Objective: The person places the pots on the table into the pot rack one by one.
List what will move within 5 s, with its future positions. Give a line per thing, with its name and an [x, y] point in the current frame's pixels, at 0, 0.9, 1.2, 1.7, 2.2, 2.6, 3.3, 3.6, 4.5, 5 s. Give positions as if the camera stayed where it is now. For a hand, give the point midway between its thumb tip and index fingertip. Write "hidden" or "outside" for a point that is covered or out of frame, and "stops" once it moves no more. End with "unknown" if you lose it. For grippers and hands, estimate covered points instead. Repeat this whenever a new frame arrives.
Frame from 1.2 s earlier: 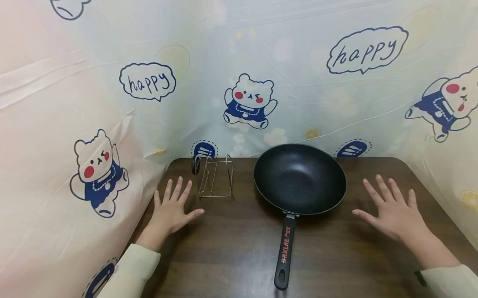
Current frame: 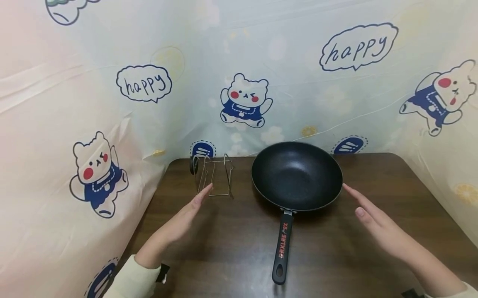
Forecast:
left hand: [198, 190] [219, 208] [233, 218] [250, 238] [267, 255] [277, 263] [286, 266] [284, 267] [284, 269] [285, 275]
right hand: [344, 197] [329, 205] [322, 211] [311, 217] [300, 220] [289, 221] [273, 217] stops

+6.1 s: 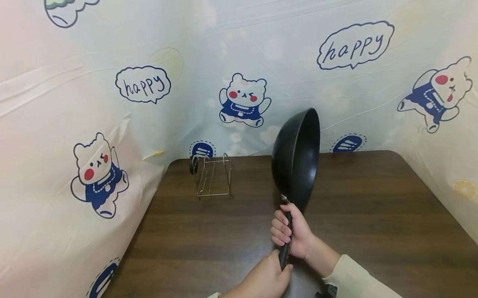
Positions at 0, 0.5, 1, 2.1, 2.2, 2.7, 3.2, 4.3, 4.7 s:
black wok with long handle: [296, 161] [285, 154] [259, 150] [211, 116] [210, 118] [208, 129] [217, 139] [223, 148] [224, 148]
left hand: [284, 269] [277, 268] [268, 267] [232, 242] [230, 243] [231, 246] [235, 246] [240, 247] [240, 245]
right hand: [278, 216] [272, 216] [257, 210] [214, 191] [212, 192] [214, 195] [218, 198] [220, 200] [216, 197]

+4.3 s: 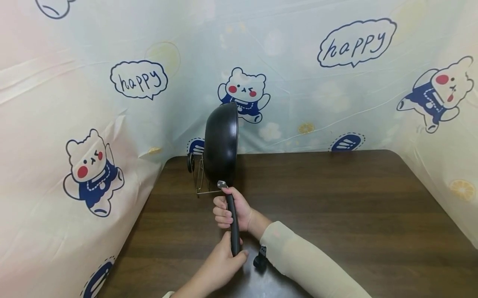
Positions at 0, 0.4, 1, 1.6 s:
left hand: [238, 247] [237, 245] [233, 242] [220, 229]
right hand: [217, 199] [214, 196] [217, 199] [246, 192]

